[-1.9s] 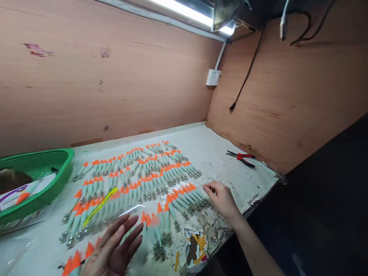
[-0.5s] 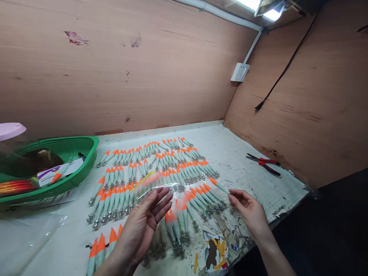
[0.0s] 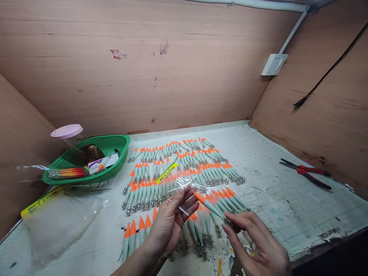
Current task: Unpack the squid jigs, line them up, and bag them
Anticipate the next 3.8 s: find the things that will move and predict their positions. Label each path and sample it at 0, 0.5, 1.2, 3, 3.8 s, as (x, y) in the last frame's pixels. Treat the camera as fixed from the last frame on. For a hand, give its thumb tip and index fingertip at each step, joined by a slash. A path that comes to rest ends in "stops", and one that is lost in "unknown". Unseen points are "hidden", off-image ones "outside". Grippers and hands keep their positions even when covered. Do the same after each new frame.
clear plastic bag with yellow header: (181, 193) (183, 194) (185, 196) (189, 208) (188, 206)
orange and mint squid jig: (210, 207) (216, 205) (185, 201) (183, 205) (182, 205)
orange and mint squid jig: hidden hidden (235, 203) hidden (186, 202)
right hand: (227, 228)/(223, 218) (233, 228)/(228, 217) (202, 221)/(195, 215) unknown

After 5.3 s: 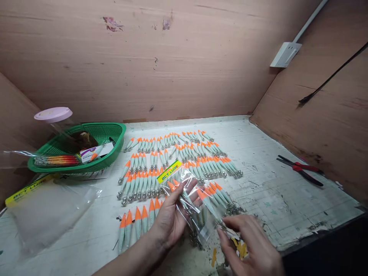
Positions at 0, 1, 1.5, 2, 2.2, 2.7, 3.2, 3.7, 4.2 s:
orange and mint squid jig: (179, 198) (178, 200) (178, 199) (178, 202) (177, 202) (179, 204) (179, 205) (179, 205) (179, 209)
orange and mint squid jig: (185, 195) (184, 198) (183, 198) (182, 200) (182, 200) (184, 201) (184, 202) (183, 202) (183, 206)
orange and mint squid jig: (221, 195) (228, 197) (215, 210) (198, 196) (196, 195) (195, 194) (194, 195) (194, 192) (193, 190)
left hand: (186, 185)/(189, 179) (186, 187)/(188, 181) (186, 188)/(189, 182) (187, 187)/(192, 182) (187, 187)/(191, 181) (189, 188)/(194, 184) (191, 190)/(194, 187) (192, 193)/(197, 191) (191, 192)/(193, 184)

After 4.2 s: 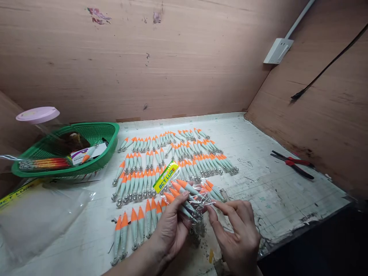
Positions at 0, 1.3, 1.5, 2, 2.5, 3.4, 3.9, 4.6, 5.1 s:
clear plastic bag with yellow header: (184, 199) (186, 201) (187, 201) (185, 200) (184, 199) (192, 200) (204, 211) (256, 195) (255, 194)
orange and mint squid jig: (175, 208) (177, 208) (178, 208) (177, 206) (174, 207) (182, 208) (193, 216) hidden hidden
orange and mint squid jig: (179, 205) (182, 205) (182, 204) (181, 203) (179, 203) (187, 205) (198, 213) hidden hidden
orange and mint squid jig: (183, 201) (186, 201) (187, 200) (186, 199) (183, 199) (191, 202) (203, 210) hidden hidden
orange and mint squid jig: (189, 189) (191, 193) (191, 192) (190, 191) (188, 192) (197, 198) (209, 207) hidden hidden
orange and mint squid jig: (216, 192) (216, 192) (216, 192) (218, 191) (213, 193) (203, 196) (218, 205) (277, 197) (276, 196)
left hand: (187, 191)/(189, 182) (185, 188)/(188, 181) (185, 188)/(188, 181) (184, 187)/(186, 180) (184, 188)/(189, 182) (192, 192)/(202, 193) (210, 202)/(215, 202) (258, 225)/(261, 195) (258, 215)/(266, 195)
right hand: (212, 207)/(212, 206) (240, 209)/(239, 203) (235, 207)/(234, 202) (228, 197)/(230, 198) unknown

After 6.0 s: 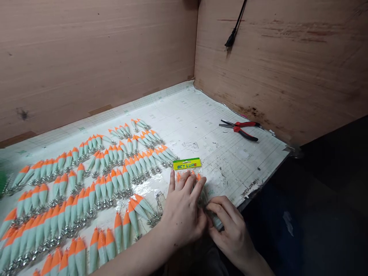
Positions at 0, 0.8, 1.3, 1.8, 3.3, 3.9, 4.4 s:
left hand: (201, 210)/(205, 181) (184, 208)/(197, 178) (175, 212)/(186, 185) (171, 206)/(175, 216) (179, 204)/(194, 185) (194, 208)/(200, 197) (197, 205)/(197, 212)
right hand: (212, 212)/(205, 212) (211, 212)/(204, 213) (195, 207)/(192, 202) (192, 206)/(189, 201) (196, 200)/(192, 196) (205, 214)/(201, 204) (206, 220)/(200, 224)

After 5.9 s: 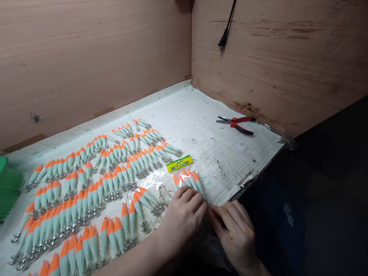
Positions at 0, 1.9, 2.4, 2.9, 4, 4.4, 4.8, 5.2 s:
clear plastic bag with yellow header: (187, 183) (180, 176) (181, 185) (182, 195) (185, 198) stops
orange and mint squid jig: (199, 184) hidden hidden (194, 192) stops

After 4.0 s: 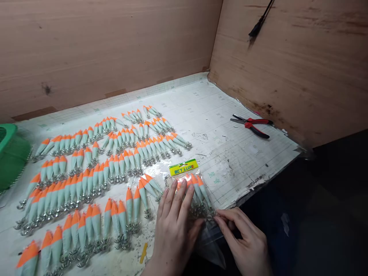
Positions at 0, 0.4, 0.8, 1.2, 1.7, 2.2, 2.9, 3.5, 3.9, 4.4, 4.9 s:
left hand: (196, 213)/(195, 190) (203, 213)/(201, 186) (199, 213)/(200, 199) (193, 230)/(197, 229) (207, 250)/(212, 231) (202, 244)/(206, 222) (204, 243)/(207, 222) (200, 239)/(202, 226) (185, 212)/(194, 186) (190, 210)/(197, 192) (190, 209)/(197, 190)
right hand: (221, 219)/(216, 219) (220, 218)/(214, 221) (219, 219)/(215, 223) (216, 220)/(210, 221) (216, 220)/(207, 219) (216, 218)/(207, 218) (214, 215)/(207, 215) (212, 220)/(204, 219) stops

